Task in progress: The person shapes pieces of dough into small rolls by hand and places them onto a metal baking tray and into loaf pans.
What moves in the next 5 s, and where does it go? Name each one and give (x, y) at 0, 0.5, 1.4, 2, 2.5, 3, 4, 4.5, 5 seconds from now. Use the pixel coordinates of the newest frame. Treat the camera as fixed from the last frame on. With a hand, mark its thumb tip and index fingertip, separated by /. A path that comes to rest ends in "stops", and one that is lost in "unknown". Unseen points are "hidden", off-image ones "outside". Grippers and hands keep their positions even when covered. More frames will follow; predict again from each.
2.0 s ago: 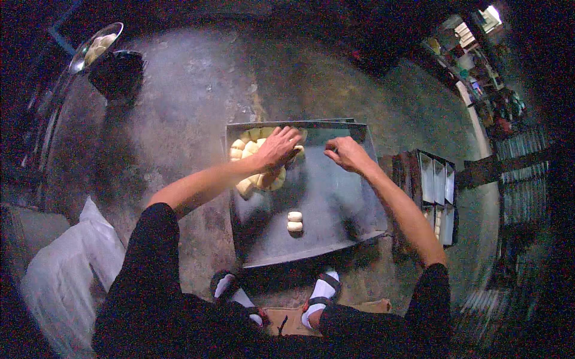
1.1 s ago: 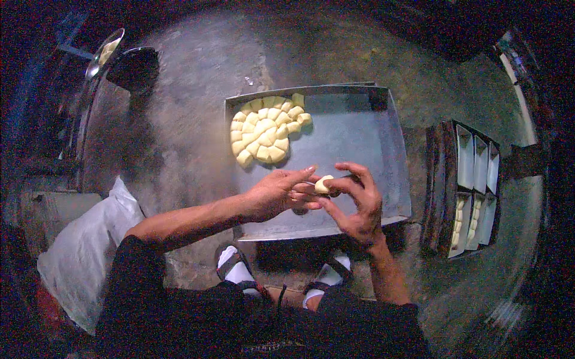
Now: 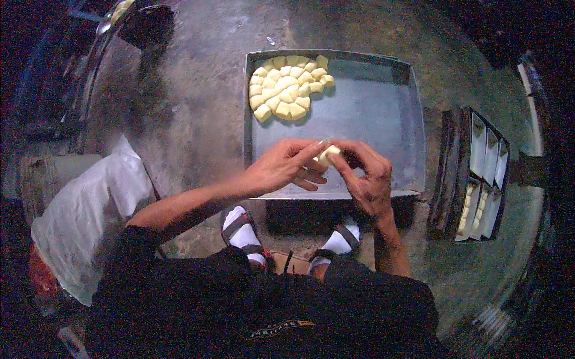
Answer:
small dough piece: (328, 155) (319, 171) (328, 162) (324, 160) stops
small dough piece: (322, 62) (322, 62) (322, 62) (322, 62) (322, 62) (322, 62) (315, 121) (315, 130) (315, 141)
left hand: (317, 142)/(329, 153) (322, 169)/(327, 157) (314, 166)/(327, 138) (220, 75)/(227, 47) (140, 108)/(159, 65) (60, 84)/(90, 35) (309, 105)/(316, 117) (316, 140)/(316, 126) (313, 125)/(324, 124)
right hand: (333, 162)/(334, 146) (327, 169)/(328, 157) (326, 168)/(328, 153) (419, 185)/(419, 159) (345, 192)/(339, 167) (443, 18)/(427, 5) (322, 138)/(319, 119) (333, 139)/(335, 126) (327, 154)/(326, 141)

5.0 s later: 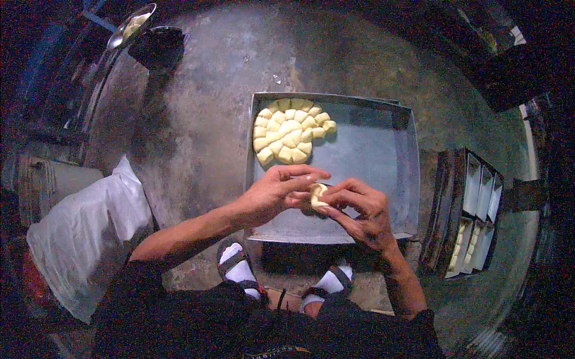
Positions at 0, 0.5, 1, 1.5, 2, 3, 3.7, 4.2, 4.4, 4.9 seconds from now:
small dough piece: (318, 197) (305, 192) (325, 193) stops
small dough piece: (330, 127) (330, 127) (330, 127) (329, 127) (353, 158) (321, 182) (322, 193) (341, 205) stops
left hand: (317, 179)/(327, 176) (313, 179)/(319, 185) (305, 206)/(321, 177) (318, 165)/(319, 142) (331, 156)/(326, 161) (318, 170)/(319, 174) (327, 188)/(329, 179) (324, 185)/(325, 170) (310, 165)/(312, 160) (315, 149)/(316, 137)
right hand: (328, 209)/(328, 196) (314, 213)/(308, 198) (326, 196)/(327, 186) (331, 126)/(338, 123) (349, 166)/(358, 157) (331, 195)/(332, 172) (332, 192)/(333, 176) (340, 210)/(339, 197) (337, 213)/(339, 201) (329, 121)/(332, 112)

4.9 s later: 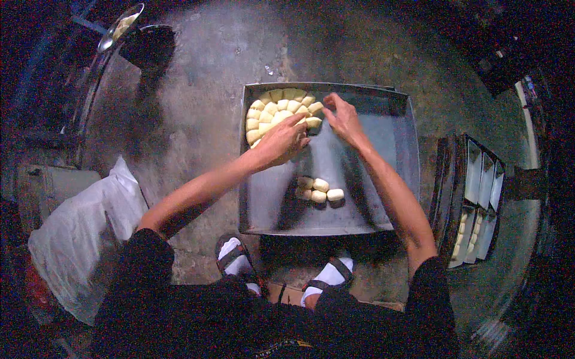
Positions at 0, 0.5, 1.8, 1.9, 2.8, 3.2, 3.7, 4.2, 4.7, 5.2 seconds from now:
small dough piece: (315, 108) (353, 103) (323, 172) (322, 182) (337, 185) stops
small dough piece: hidden hidden (303, 114) (303, 114) (303, 114) (303, 114) (323, 104) (320, 142) (312, 151) (319, 170)
left hand: (309, 139)/(310, 126) (313, 133)/(310, 118) (312, 151)/(325, 156) (323, 169)/(329, 161) (315, 172)/(315, 159) (309, 151)/(310, 140) (307, 129)/(302, 107) (324, 128)/(327, 135) (318, 133)/(321, 129) (332, 175)/(338, 155)
right hand: (323, 110)/(326, 101) (352, 103)/(363, 94) (331, 180)/(336, 171) (328, 186)/(333, 178) (339, 188)/(337, 176) (328, 131)/(330, 129) (326, 103)/(334, 97) (328, 160)/(333, 150) (333, 155)/(335, 130) (328, 169)/(332, 164)

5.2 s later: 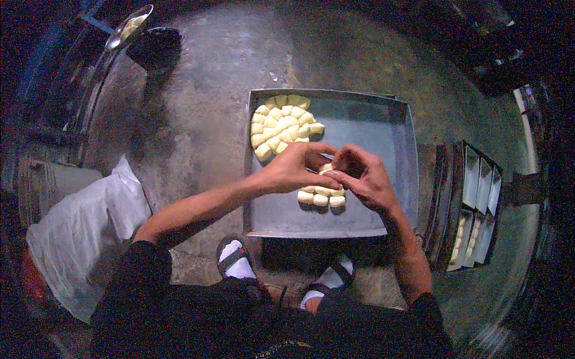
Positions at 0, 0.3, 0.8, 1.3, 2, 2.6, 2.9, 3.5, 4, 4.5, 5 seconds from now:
small dough piece: (327, 170) (322, 170) (356, 199) (350, 200) (350, 200) (350, 200) (350, 200) (350, 200) (348, 202) (347, 203) hidden
small dough piece: (316, 128) (316, 128) (316, 128) (316, 128) (341, 157) (324, 166) (322, 160) (334, 175) (340, 191) (349, 192) hidden
left hand: (336, 177)/(341, 159) (326, 156)/(329, 153) (337, 201)/(350, 170) (326, 181)/(328, 168) (325, 149)/(322, 145) (328, 168)/(327, 161) (323, 153)/(323, 152) (342, 185)/(345, 164) (340, 173)/(342, 164) (300, 199)/(314, 175) (307, 187)/(305, 176)
right hand: (332, 172)/(335, 167) (330, 184)/(330, 170) (356, 204)/(356, 190) (343, 150)/(341, 140) (342, 165)/(341, 153) (333, 169)/(341, 166) (337, 171)/(336, 155) (343, 177)/(343, 171) (342, 192)/(337, 177) (347, 199)/(349, 181) (312, 194)/(313, 174)

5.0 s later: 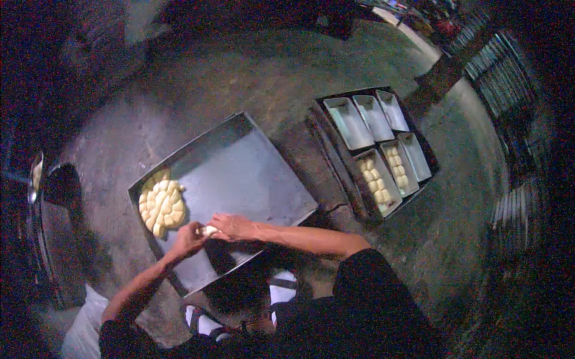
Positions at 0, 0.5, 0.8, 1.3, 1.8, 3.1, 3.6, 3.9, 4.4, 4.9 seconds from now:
bunch of dough rolls: (208, 231) (347, 160) (404, 140) hidden hidden (414, 153) stops
left hand: (206, 237)/(201, 229) (302, 160)/(292, 112) (227, 189)/(220, 157) (141, 213)/(136, 198) (168, 200)/(166, 193) (191, 346)/(167, 316) (195, 326)/(174, 293) (191, 320)/(166, 280) (210, 339)/(179, 298) (225, 260)/(202, 220)
right hand: (214, 239)/(205, 224) (360, 158)/(350, 148) (408, 136)/(407, 130) (386, 117)/(388, 110) (242, 163)/(236, 154) (228, 212)/(228, 199) (247, 192)/(247, 178) (250, 157)/(249, 139) (239, 169)/(239, 149) (253, 146)/(255, 127)

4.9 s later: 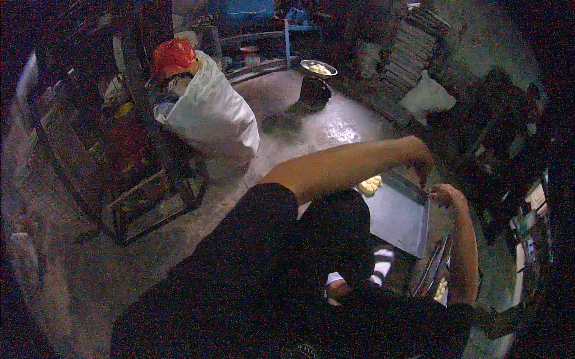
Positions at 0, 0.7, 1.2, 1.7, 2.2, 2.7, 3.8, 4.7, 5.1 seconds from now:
small dough piece: hidden hidden (361, 174) (361, 174) (361, 174) (359, 171) (402, 206) (391, 208) (382, 195)
large metal baking tray: (395, 211) (395, 211) (380, 215) (366, 214) (382, 205) stops
left hand: (427, 185)/(425, 176) (372, 186)/(369, 183) (338, 187)/(334, 186) (337, 175)/(335, 172) (366, 157)/(364, 152) (359, 168)/(357, 165) (399, 216)/(401, 210) (393, 219)/(393, 217) (385, 193)/(386, 193)
right hand: (435, 199)/(439, 198) (442, 214)/(446, 213) (417, 246)/(421, 247) (407, 254)/(412, 255) (372, 198)/(376, 197) (353, 182)/(355, 179) (406, 216)/(407, 214) (395, 215)/(396, 210) (382, 209)/(383, 198)

